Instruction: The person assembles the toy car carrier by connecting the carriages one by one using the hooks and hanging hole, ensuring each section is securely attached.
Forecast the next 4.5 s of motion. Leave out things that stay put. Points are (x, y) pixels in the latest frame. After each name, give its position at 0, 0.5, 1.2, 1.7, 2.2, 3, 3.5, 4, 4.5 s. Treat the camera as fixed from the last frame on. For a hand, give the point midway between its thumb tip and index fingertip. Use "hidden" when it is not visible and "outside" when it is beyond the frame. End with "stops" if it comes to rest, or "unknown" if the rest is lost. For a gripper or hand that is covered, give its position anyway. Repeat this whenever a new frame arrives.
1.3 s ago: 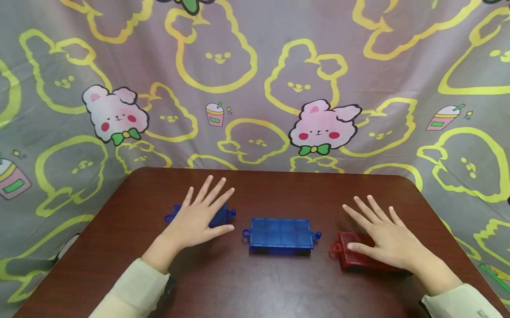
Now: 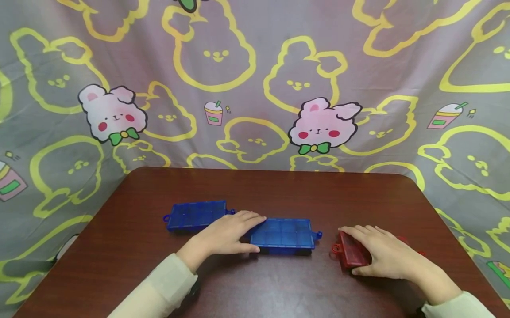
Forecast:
red toy carriage: (374, 252) (366, 246) (358, 237) stops
right hand: (345, 252) (338, 247) (331, 237) (327, 236) (326, 238) (293, 227) (268, 232) (261, 237) (260, 235)

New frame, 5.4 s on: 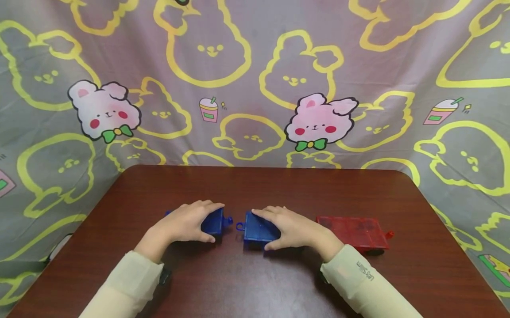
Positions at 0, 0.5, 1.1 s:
left hand: (219, 223) (227, 228) (229, 229)

